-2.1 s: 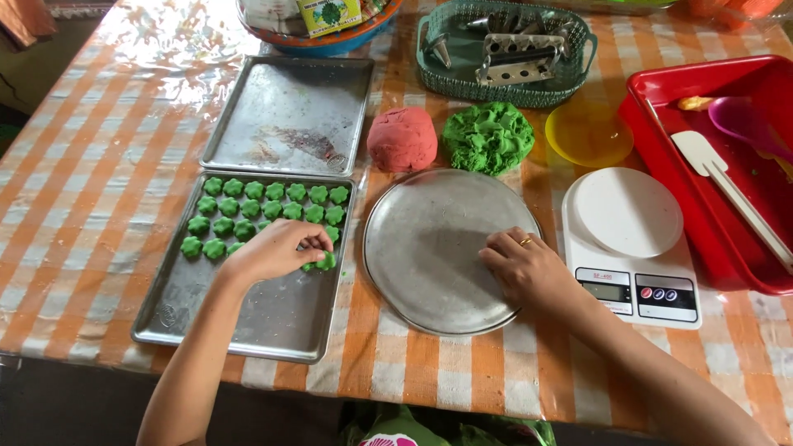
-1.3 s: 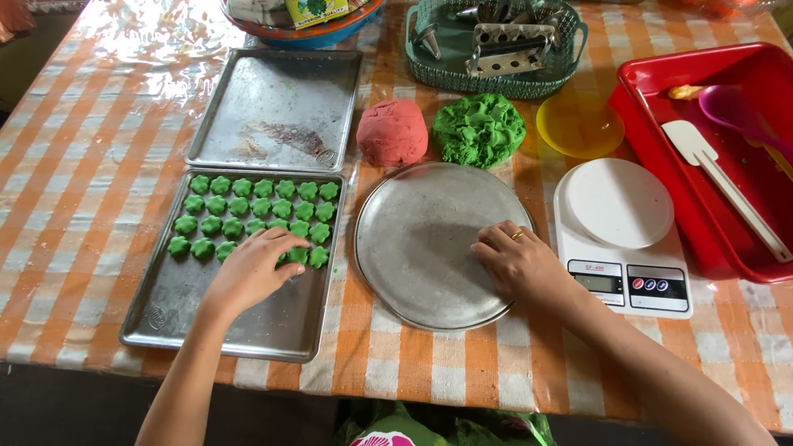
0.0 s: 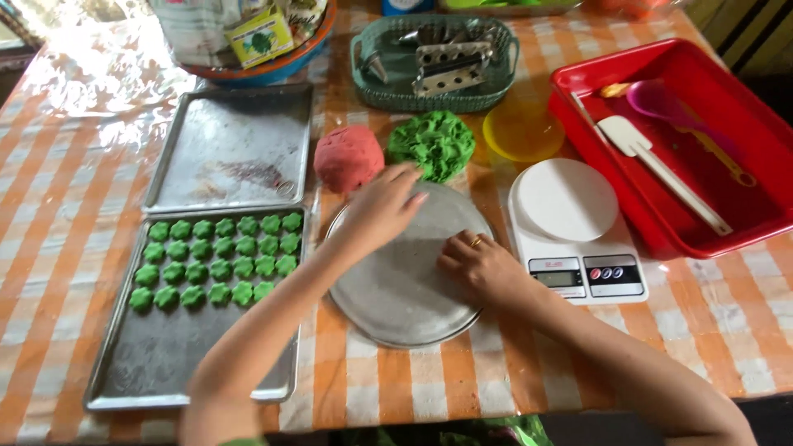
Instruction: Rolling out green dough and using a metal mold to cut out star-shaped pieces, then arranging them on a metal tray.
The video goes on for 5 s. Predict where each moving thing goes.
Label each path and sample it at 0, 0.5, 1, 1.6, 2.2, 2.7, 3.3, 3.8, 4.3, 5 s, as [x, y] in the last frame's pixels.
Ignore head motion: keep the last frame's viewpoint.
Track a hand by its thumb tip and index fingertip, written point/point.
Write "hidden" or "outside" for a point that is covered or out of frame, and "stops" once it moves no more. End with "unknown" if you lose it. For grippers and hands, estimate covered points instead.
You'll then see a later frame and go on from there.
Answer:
white spatula: [659, 168] [659, 168] [659, 168] [659, 168] [659, 168] [653, 159] [649, 151] [568, 114] [475, 160] [458, 160]
left hand: [423, 195]/[422, 172] [458, 126]/[447, 128] [465, 129]/[455, 122] [468, 143]/[456, 120] [462, 140]/[446, 137] [458, 121]/[453, 120] [471, 159]/[438, 156] [455, 145]/[446, 137] [443, 149]/[435, 137] [425, 142]/[428, 131]
right hand: [446, 267]/[444, 264] [447, 265]/[445, 265] [631, 160]/[622, 149] [604, 297]/[591, 289] [657, 272]/[655, 288] [656, 194]/[660, 197] [659, 185]/[674, 175] [598, 145]/[585, 129] [483, 177]/[476, 150] [462, 178]/[456, 157]

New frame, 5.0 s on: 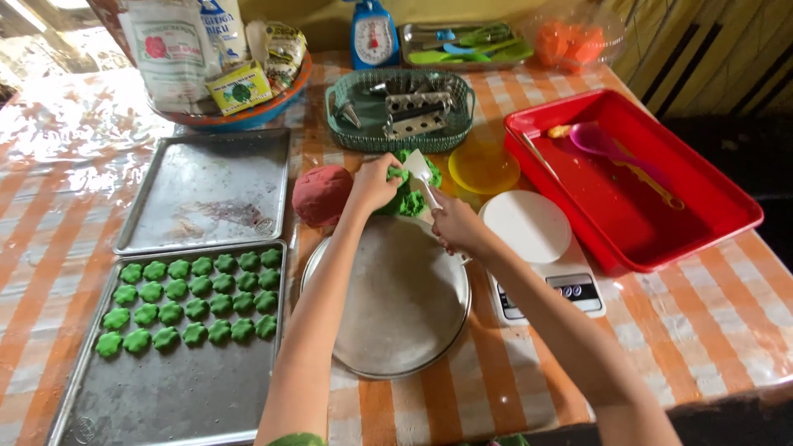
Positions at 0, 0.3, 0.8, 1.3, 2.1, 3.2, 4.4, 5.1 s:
white spatula: [430, 196] [425, 192] [430, 197] [422, 195] [424, 194] [585, 182] [593, 173] [593, 173]
small lump of green dough: hidden hidden hidden [392, 175] [378, 146] [549, 225] [366, 294] hidden
left hand: [399, 181]/[401, 171] [404, 185]/[395, 163] [398, 188]/[398, 171] [397, 176]/[396, 168] [394, 138]/[393, 127] [540, 205]/[555, 178] [324, 268]/[327, 237] [391, 372]/[360, 311]
right hand: [434, 211]/[428, 193] [433, 210]/[427, 190] [438, 214]/[430, 194] [424, 218]/[418, 195] [427, 206]/[422, 184] [586, 187]/[579, 186] [363, 295]/[348, 251] [329, 275]/[324, 232]

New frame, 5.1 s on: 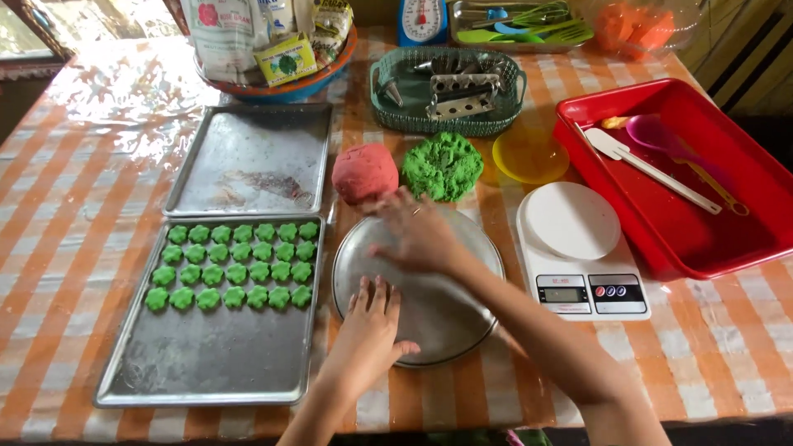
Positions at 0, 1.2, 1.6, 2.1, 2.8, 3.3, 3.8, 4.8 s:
small lump of green dough: hidden hidden [437, 261] [440, 252] [443, 241] [443, 254] [436, 274] [417, 297]
left hand: [419, 350]/[393, 288] [427, 350]/[399, 289] [430, 352]/[398, 293] [434, 346]/[392, 270] [430, 346]/[391, 274] [430, 343]/[394, 273] [431, 342]/[393, 276] [425, 275]/[429, 277]
right hand: [366, 249]/[363, 206] [372, 236]/[364, 212] [416, 228]/[413, 199] [431, 286]/[419, 245] [420, 203]/[421, 174] [430, 224]/[433, 197] [412, 264]/[416, 264] [447, 251]/[422, 212]

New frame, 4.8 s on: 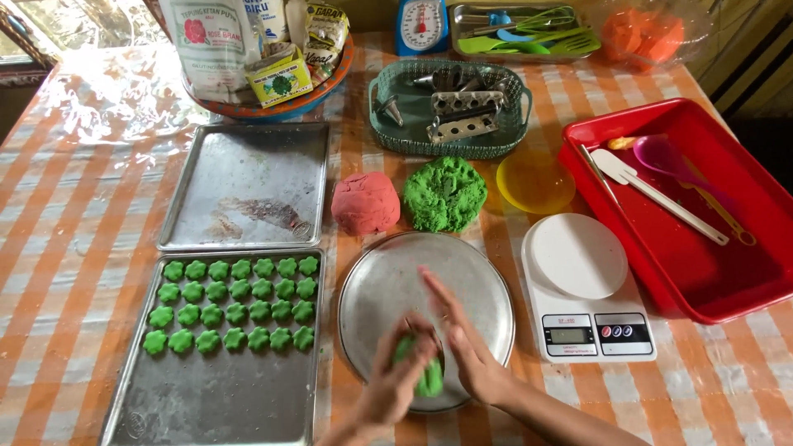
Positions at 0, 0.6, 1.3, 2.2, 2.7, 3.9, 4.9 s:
small lump of green dough: [421, 365] [439, 349] hidden [438, 295] [431, 319] hidden hidden
left hand: [430, 343]/[433, 341] [454, 360]/[430, 306] [431, 392]/[380, 316] stops
right hand: [454, 331]/[427, 276] [441, 304]/[429, 340] [365, 317]/[365, 269] [425, 296]/[412, 256] [406, 327]/[399, 285] [388, 362]/[377, 309] [371, 336]/[361, 289]

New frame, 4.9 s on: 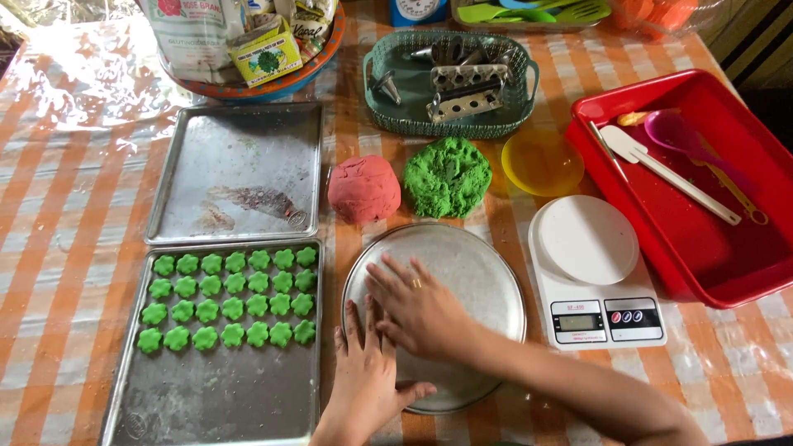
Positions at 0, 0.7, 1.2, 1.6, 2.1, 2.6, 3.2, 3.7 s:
small lump of green dough: hidden hidden hidden [457, 287] hidden hidden hidden [443, 304]
right hand: [375, 329]/[363, 281] [394, 348]/[383, 299] [373, 302]/[368, 250] [443, 268]/[440, 229] [391, 317]/[388, 275] [419, 355]/[399, 336] [375, 280]/[365, 235] [422, 281]/[410, 283]

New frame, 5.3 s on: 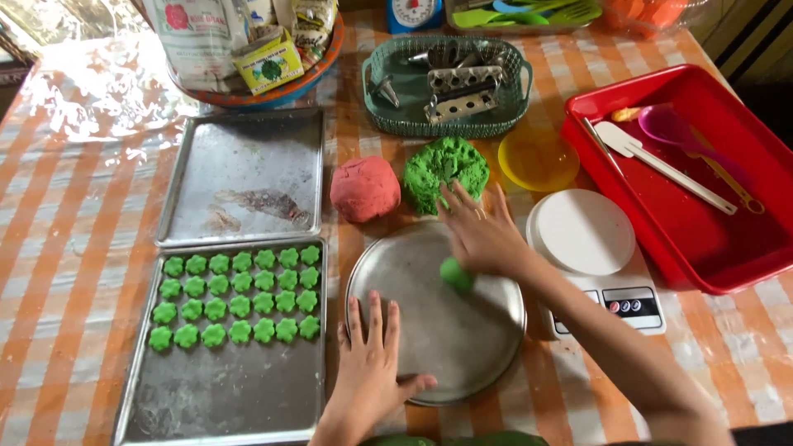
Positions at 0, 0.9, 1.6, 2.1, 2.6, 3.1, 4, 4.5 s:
small lump of green dough: [456, 274] hidden hidden [418, 282] [425, 278] [449, 292] [444, 271] hidden
right hand: [444, 242]/[433, 200] [374, 340]/[362, 284] [392, 367]/[365, 313] [378, 289]/[363, 237] [395, 262]/[386, 218] [447, 289]/[427, 256] [415, 249]/[411, 217] [428, 321]/[416, 281]

